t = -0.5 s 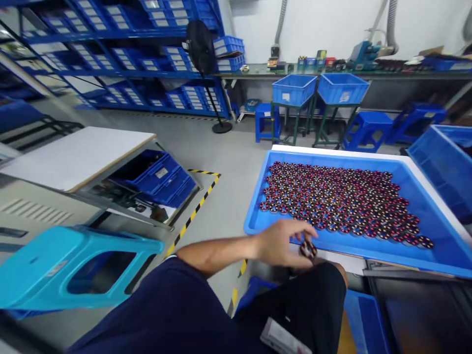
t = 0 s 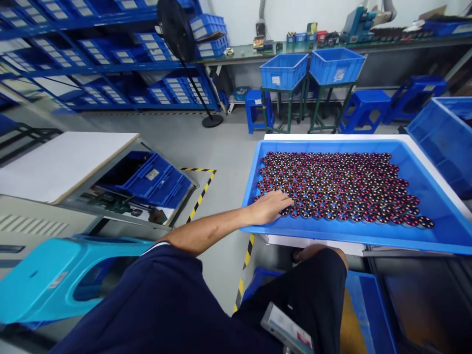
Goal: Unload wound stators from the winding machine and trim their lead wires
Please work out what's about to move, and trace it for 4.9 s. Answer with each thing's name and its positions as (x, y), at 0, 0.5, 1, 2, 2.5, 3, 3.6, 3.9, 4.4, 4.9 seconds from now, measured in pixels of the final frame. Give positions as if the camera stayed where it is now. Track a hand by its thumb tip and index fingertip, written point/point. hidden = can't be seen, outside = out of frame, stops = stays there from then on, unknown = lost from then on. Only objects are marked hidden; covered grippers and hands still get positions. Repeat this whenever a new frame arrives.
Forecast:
left hand: (280, 213)/(292, 209) (388, 213)/(412, 198) unknown

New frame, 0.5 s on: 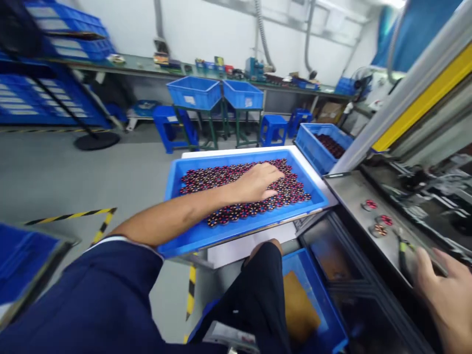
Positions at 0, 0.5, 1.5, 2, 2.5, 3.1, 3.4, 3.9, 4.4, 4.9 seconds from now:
red-wire wound stator: (369, 206) (372, 205) outside outside outside outside outside outside outside outside
left hand: (275, 194)/(284, 181) (403, 211)/(399, 204) outside outside outside outside outside outside outside outside
right hand: (437, 251)/(443, 252) (468, 274)/outside outside outside outside outside outside outside outside outside

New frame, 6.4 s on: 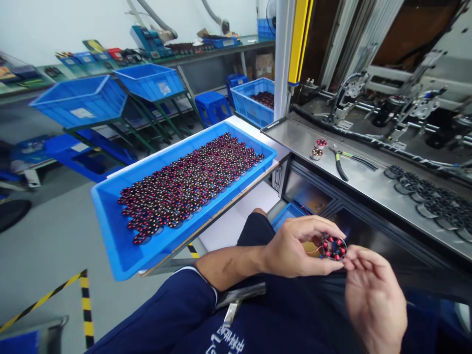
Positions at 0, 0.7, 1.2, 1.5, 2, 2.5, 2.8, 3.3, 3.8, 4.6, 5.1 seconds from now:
red-wire wound stator: (333, 248) (336, 252) (336, 254) (341, 262) (344, 266) (355, 268) (355, 262) (355, 259) (359, 277) (371, 281) (377, 284)
left hand: (346, 275)/(346, 241) (346, 278)/(352, 246) (345, 280)/(351, 248) (350, 307)/(354, 259) (352, 319)/(359, 266) (382, 325)/(364, 261) (365, 316)/(359, 253) (348, 281)/(352, 259) (345, 236)/(357, 279) (355, 268)/(369, 272) (373, 291)/(370, 266)
right hand: (367, 278)/(360, 252) (357, 273)/(355, 271) (346, 282)/(348, 287) (350, 284)/(364, 267) (358, 279)/(351, 288) (372, 280)/(368, 285) (370, 270)/(372, 274) (371, 266)/(373, 269) (381, 290)/(375, 286) (398, 292)/(391, 292) (395, 302)/(408, 291)

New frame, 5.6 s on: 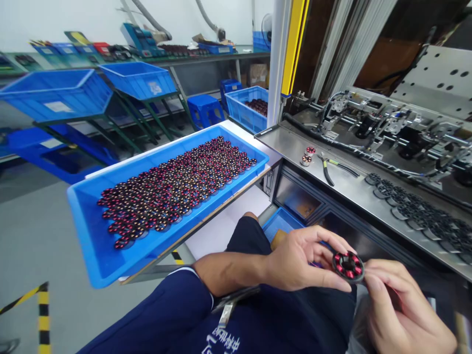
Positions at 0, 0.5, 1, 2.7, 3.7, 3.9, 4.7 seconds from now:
red-wire wound stator: (348, 266) (347, 270) (340, 275) (348, 262) (344, 248) (351, 262) (345, 265)
left hand: (354, 312)/(344, 256) (348, 297)/(345, 263) (334, 312)/(338, 265) (351, 284)/(362, 259) (342, 276)/(336, 244) (341, 299)/(343, 254) (355, 300)/(357, 257)
right hand: (359, 277)/(362, 280) (350, 265)/(348, 270) (354, 278)/(353, 280) unknown

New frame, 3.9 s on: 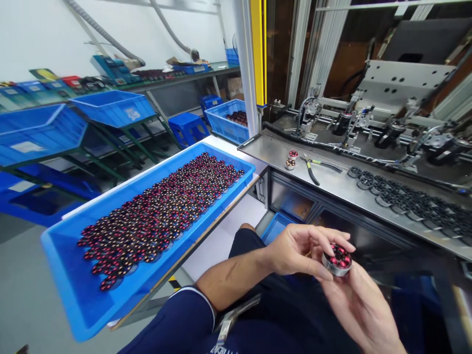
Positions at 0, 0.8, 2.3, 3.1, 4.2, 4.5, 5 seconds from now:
green and black wire cutters: (311, 163) (311, 163) (311, 163) hidden (330, 279) (328, 280) (328, 276)
red-wire wound stator: (337, 260) (335, 262) (295, 245) (278, 229) (311, 241) (310, 243) (311, 248)
left hand: (331, 299)/(330, 252) (346, 296)/(344, 253) (302, 266)/(306, 238) (283, 226)/(287, 220) (319, 257)/(318, 232) (316, 251)/(317, 234) (316, 252)/(319, 244)
right hand: (348, 267)/(328, 253) (346, 285)/(349, 281) (326, 181)/(337, 183) unknown

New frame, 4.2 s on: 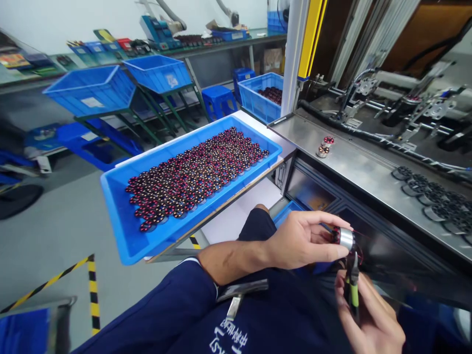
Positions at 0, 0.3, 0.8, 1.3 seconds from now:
red-wire wound stator: (344, 239) (343, 241) (344, 246) (348, 254)
left hand: (353, 258)/(352, 231) (352, 251)/(353, 233) (351, 252)/(353, 244) (357, 266)/(357, 254)
right hand: (339, 293)/(347, 269) (339, 292)/(351, 268) (342, 290)/(355, 268) (341, 290)/(357, 264)

